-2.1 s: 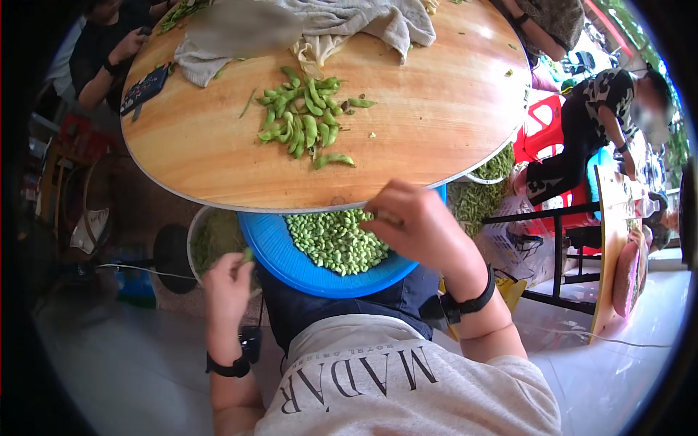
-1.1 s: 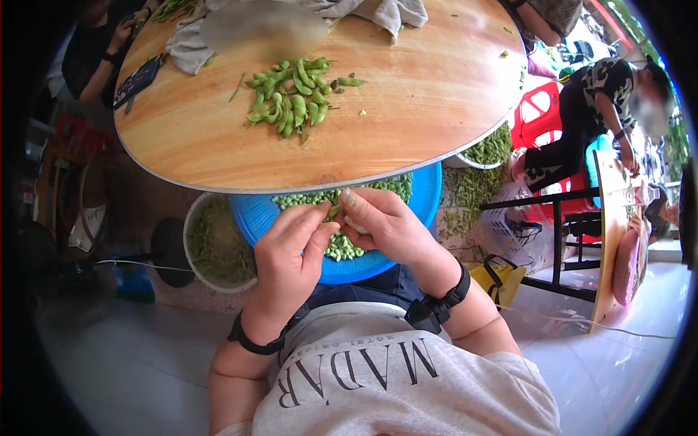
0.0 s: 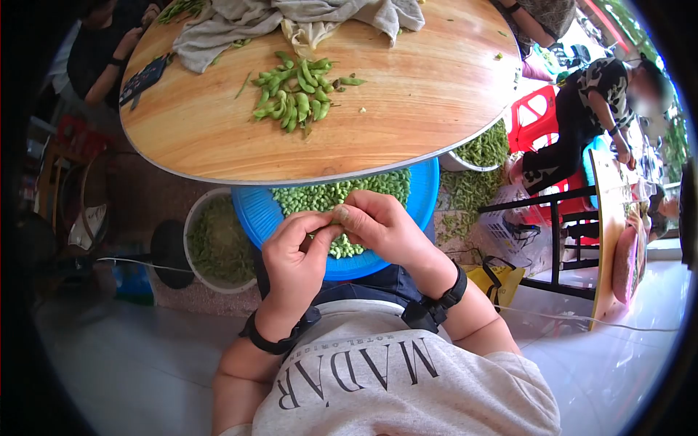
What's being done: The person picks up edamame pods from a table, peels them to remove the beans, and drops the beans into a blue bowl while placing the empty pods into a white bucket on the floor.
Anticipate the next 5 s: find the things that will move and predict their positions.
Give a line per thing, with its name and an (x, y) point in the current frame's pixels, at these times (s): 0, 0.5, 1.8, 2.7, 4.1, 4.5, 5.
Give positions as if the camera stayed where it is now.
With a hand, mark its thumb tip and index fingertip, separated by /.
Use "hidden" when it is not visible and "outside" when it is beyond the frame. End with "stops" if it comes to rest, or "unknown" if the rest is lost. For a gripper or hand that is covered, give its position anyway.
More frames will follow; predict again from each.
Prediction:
green edamame pod: (334, 219) (331, 220) (346, 234) (343, 237) (312, 236) hidden hidden
green edamame pod: (302, 106) (302, 106) (302, 106) (302, 106) (302, 106) (302, 106) (302, 123)
left hand: (333, 224)/(330, 216) (316, 216)/(324, 216) (341, 238)/(338, 234) (345, 250)/(345, 250) (324, 233)/(323, 230) (241, 238)/(239, 223) (168, 241)/(153, 226)
right hand: (338, 208)/(343, 228) (345, 217)/(347, 228) (352, 225)/(353, 235) (345, 234)/(348, 236) (332, 221)/(331, 222) (280, 237)/(271, 230) (249, 141)/(261, 139)

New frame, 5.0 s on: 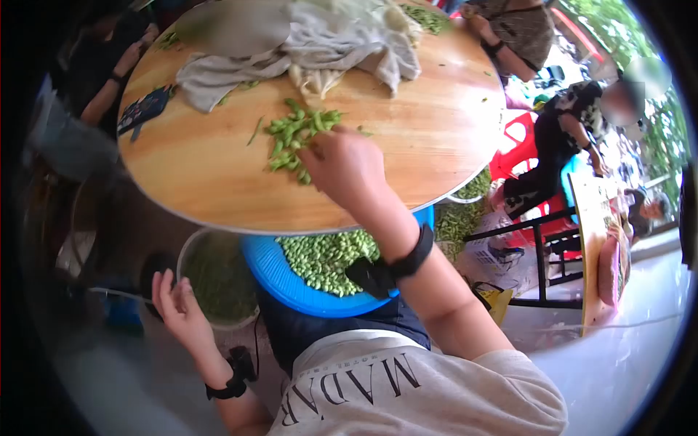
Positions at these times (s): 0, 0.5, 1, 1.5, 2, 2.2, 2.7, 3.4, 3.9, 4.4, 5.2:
green edamame pod: (317, 176) (318, 194) (319, 212) (355, 245) (348, 253) (346, 254) (338, 257) (343, 272) (344, 263) (325, 255) (258, 278)
left hand: (181, 287)/(165, 272) (293, 222)/(292, 200) (340, 222)/(335, 213) (360, 260)/(360, 247) (353, 269)/(354, 254) (349, 268)/(350, 253) (332, 260)/(339, 259) (344, 278)/(340, 279) (346, 266)/(346, 265) (334, 253)/(334, 255) (253, 280)/(249, 272)
right hand: (269, 194)/(281, 193) (321, 150)/(327, 147) (360, 201)/(355, 213) (378, 233)/(370, 258) (362, 248)/(358, 264) (361, 253)/(360, 269) (354, 263)/(355, 271) (355, 279)/(347, 271) (358, 264)/(344, 260) (355, 253)/(350, 247) (367, 259)/(364, 250)

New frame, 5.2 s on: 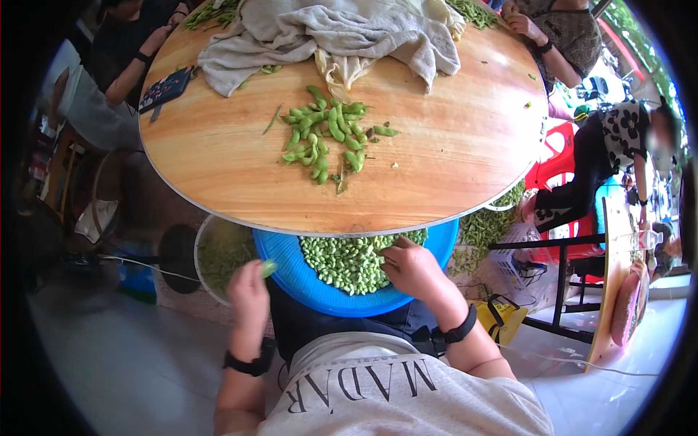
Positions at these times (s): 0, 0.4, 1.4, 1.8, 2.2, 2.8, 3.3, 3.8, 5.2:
green edamame pod: hidden hidden (369, 257) (373, 262) (375, 270) (362, 266) (359, 280) (355, 267) hidden
left hand: (261, 271)/(258, 262) (246, 250)/(248, 241) (363, 270)/(363, 252) (370, 272)/(372, 257) (371, 263)/(378, 256) (350, 260)/(359, 272) (353, 278)/(355, 281) (355, 273)/(350, 260) (322, 210)/(321, 196)
right hand: (380, 267)/(378, 256) (317, 180)/(320, 170) (388, 239)/(367, 266) (381, 254)/(372, 271) (381, 256)/(380, 268) (385, 277)/(385, 279) (365, 282)/(363, 275) (368, 273)/(360, 268) (387, 273)/(382, 271)

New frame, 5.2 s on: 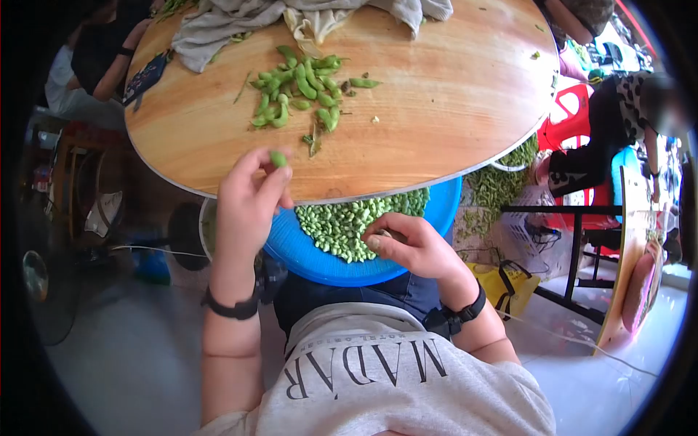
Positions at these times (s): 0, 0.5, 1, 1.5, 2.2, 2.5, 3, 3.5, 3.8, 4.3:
green edamame pod: (278, 159) (332, 265) (332, 268) (323, 267) (331, 259) (335, 268) (328, 253) hidden hidden hidden
left hand: (290, 176)/(288, 161) (331, 272)/(329, 260) (333, 278)/(331, 264) (326, 273)/(326, 261) (322, 254)/(329, 258) (329, 267)/(335, 266) (330, 257)/(328, 244) (243, 259)/(243, 253) (266, 122)/(269, 109) (292, 88)/(293, 73)
right hand: (369, 244)/(366, 241) (342, 257)/(346, 264) (341, 253)/(341, 278) (329, 257)/(331, 272) (343, 256)/(348, 258) (344, 264)/(341, 251) (338, 268)/(346, 260) (371, 238)/(363, 227) (360, 241)/(354, 231) (381, 237)/(375, 223)

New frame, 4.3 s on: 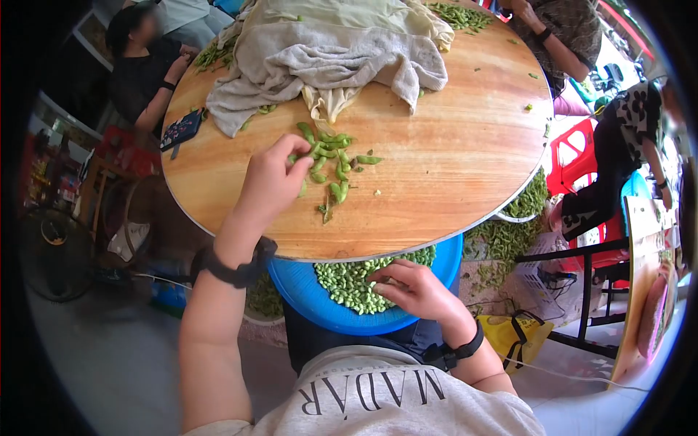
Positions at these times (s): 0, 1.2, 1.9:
green edamame pod: (292, 160) (319, 283) (354, 289)
left hand: (308, 166)/(309, 153) (318, 292)/(316, 274) (349, 287)/(357, 292)
right hand: (379, 290)/(375, 278) (323, 270)/(325, 286) (358, 289)/(363, 299)

